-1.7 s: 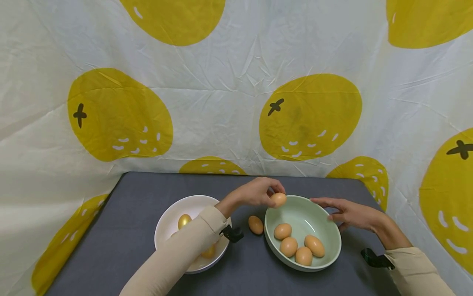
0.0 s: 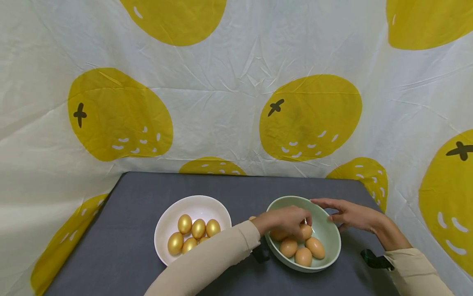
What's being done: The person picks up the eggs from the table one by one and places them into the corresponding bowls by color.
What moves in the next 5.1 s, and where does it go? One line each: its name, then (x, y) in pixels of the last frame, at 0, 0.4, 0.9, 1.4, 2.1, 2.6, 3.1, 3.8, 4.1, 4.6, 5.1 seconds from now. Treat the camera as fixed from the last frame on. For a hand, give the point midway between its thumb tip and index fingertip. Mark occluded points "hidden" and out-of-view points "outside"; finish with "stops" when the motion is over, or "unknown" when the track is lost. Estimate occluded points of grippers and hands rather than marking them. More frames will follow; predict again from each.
brown egg: (254, 222) (254, 222) (254, 222) (254, 222) (254, 222) (257, 227) (256, 223) (262, 204) (270, 203) (287, 209) (289, 216)
left hand: (312, 234) (311, 239) (300, 219) (275, 207) (263, 222) (263, 230) (261, 227) (270, 206) (278, 204) (294, 210) (297, 218)

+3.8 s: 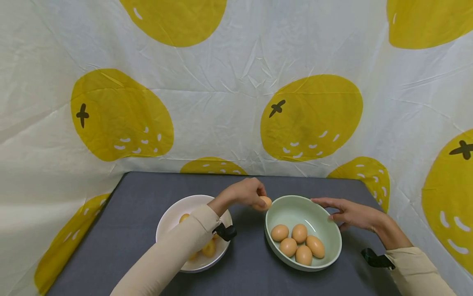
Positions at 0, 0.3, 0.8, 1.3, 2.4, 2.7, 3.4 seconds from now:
brown egg: (263, 203) (271, 202) (287, 208) (290, 215) (292, 222) (292, 224) (291, 226)
left hand: (270, 205) (279, 203) (295, 210) (298, 217) (300, 223) stops

